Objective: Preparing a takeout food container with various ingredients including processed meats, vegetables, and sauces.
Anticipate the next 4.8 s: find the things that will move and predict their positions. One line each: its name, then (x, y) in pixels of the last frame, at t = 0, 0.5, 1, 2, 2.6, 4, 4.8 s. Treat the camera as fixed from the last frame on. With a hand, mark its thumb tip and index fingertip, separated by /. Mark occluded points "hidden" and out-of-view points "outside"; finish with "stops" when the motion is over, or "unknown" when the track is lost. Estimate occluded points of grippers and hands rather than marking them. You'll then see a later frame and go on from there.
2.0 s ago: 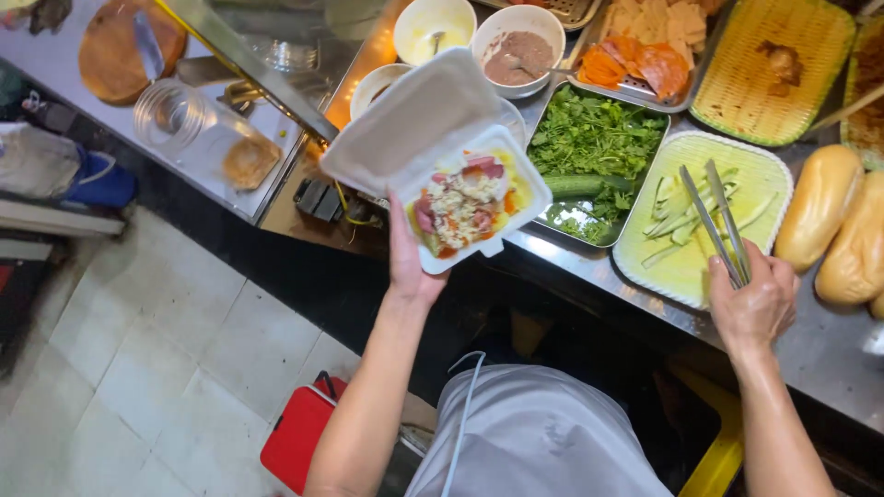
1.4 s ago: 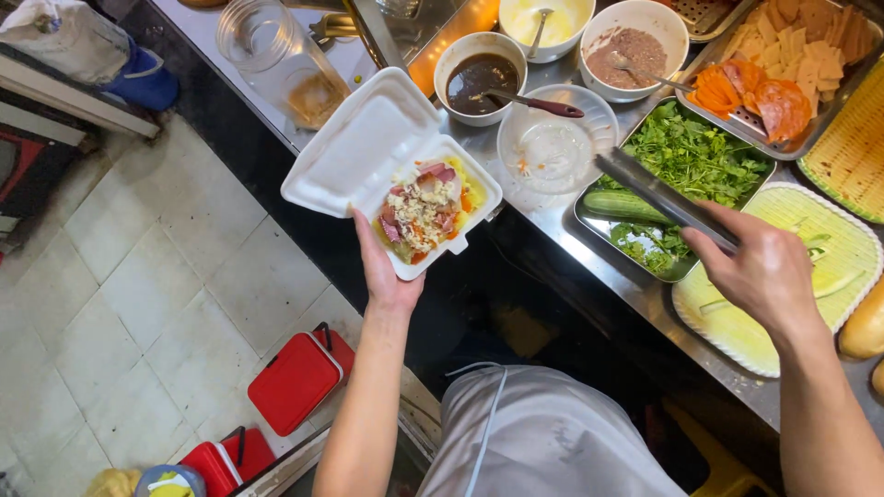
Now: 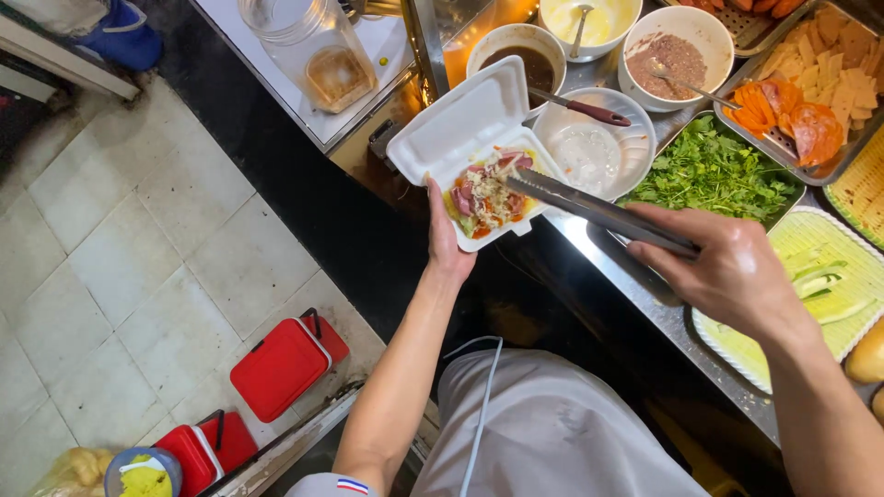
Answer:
white foam takeout box: (478, 153) (472, 155) (302, 197) (233, 142) (254, 118) (371, 172) (413, 144)
metal tongs: (602, 213) (621, 173) (604, 174) stops
metal ladle with dark red handle: (569, 104) (569, 104) (569, 104) (569, 104) (569, 104) (552, 110) (569, 67)
left hand: (426, 180)/(467, 159) (423, 187)/(466, 162) (265, 233)/(311, 200) (192, 179)/(232, 151) (217, 163)/(253, 141) (329, 208)/(374, 181) (369, 184)/(414, 158)
right hand: (641, 245)/(641, 204) (639, 207)/(653, 177) (476, 152)/(474, 138) (374, 122)/(362, 116) (248, 90)/(251, 78) (561, 128)/(575, 85) (590, 77)/(586, 62)

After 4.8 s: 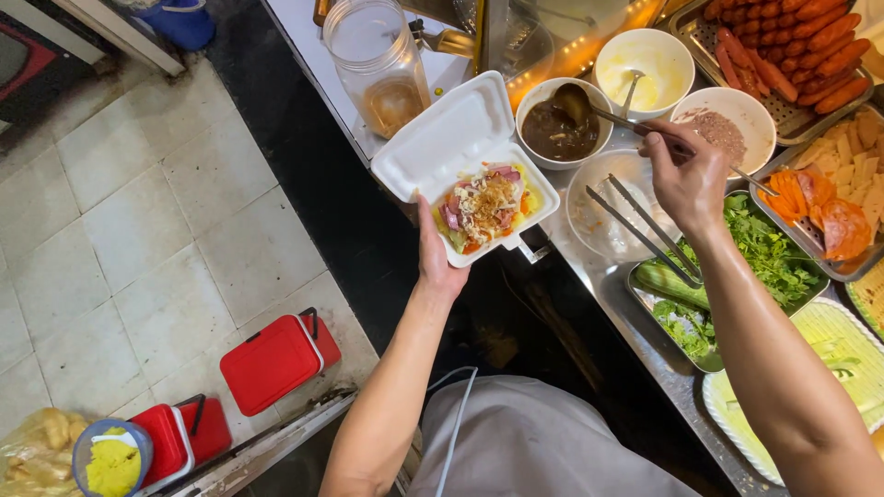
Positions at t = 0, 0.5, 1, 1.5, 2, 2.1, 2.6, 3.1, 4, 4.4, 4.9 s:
white foam takeout box: (466, 167) (472, 156) (493, 133) (452, 144) (476, 132) (476, 135) (456, 161) (449, 152) (461, 155) (538, 172) (777, 254)
metal tongs: (645, 229) (645, 229) (645, 229) (645, 229) (645, 229) (645, 229) (645, 229) (645, 229) (645, 229) (656, 233) (747, 279)
metal ladle with dark red handle: (628, 124) (677, 109) (632, 199) (666, 169) (648, 219) (654, 208) (616, 149) (646, 149) (616, 164) (628, 171) (628, 171)
left hand: (417, 197)/(463, 180) (418, 190)/(460, 172) (437, 180)/(474, 161) (401, 188)/(445, 162) (421, 175)/(464, 151) (422, 179)/(466, 155) (406, 198)/(446, 177) (396, 187)/(435, 169) (404, 175)/(449, 162) (486, 165)/(528, 169) (709, 227)/(745, 245)
right hand: (648, 138)/(647, 123) (760, 130)/(744, 122) (740, 226)/(715, 216) (805, 266)/(782, 240) (770, 313)/(761, 283) (748, 293)/(744, 273) (641, 175)/(640, 160) (700, 182)/(693, 168) (643, 206)/(643, 188) (669, 273)/(688, 252) (762, 328)/(799, 303)

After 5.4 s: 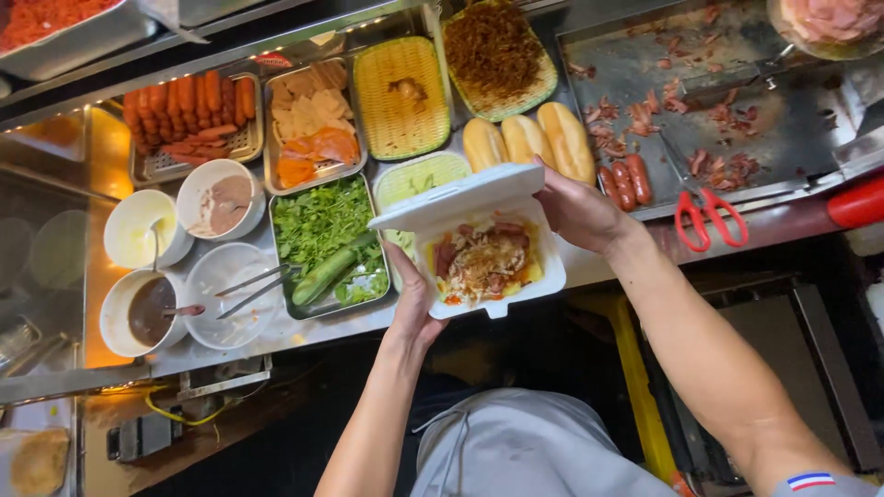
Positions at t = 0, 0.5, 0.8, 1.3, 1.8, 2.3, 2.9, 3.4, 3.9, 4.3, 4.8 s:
white foam takeout box: (477, 237) (413, 259) (289, 332) (204, 342) (422, 190) (485, 156) (502, 165) (465, 188) (267, 325) (314, 325) (436, 333)
metal tongs: (256, 287) (256, 287) (356, 247) (504, 189) (631, 138) (670, 120) (691, 138) (588, 200) (402, 241) (369, 245) (369, 245)
left hand: (384, 249)/(451, 223) (334, 293)/(400, 255) (201, 406)/(263, 338) (135, 404)/(193, 340) (358, 211)/(417, 191) (434, 179)/(479, 166) (452, 190)/(499, 178) (413, 227)/(450, 200) (227, 390)/(266, 332) (235, 382)/(302, 326) (336, 289)/(414, 284)
right hand: (536, 158)/(494, 176) (476, 210)/(465, 208) (326, 273)/(318, 263) (313, 291)/(318, 276) (641, 165)/(659, 142) (667, 154)/(674, 134) (705, 177)/(697, 150) (620, 222)/(605, 185) (435, 256)/(440, 235) (385, 245)/(384, 228) (417, 335)/(408, 291)

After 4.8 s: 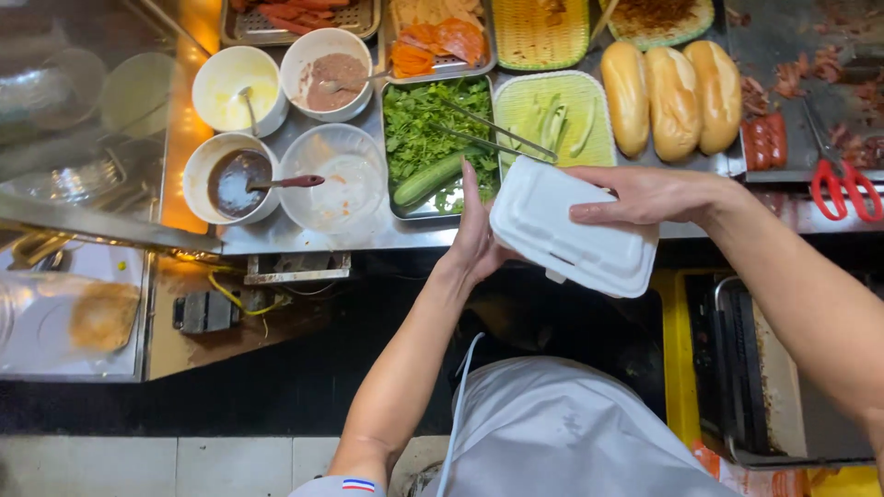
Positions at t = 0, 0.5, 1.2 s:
white foam takeout box: (573, 228) (650, 172) (675, 190)
left hand: (469, 169)/(542, 180) (613, 169)/(638, 158) (677, 199)/(660, 203)
right hand: (571, 221)/(544, 183) (667, 176)/(656, 133) (690, 184)/(683, 149)

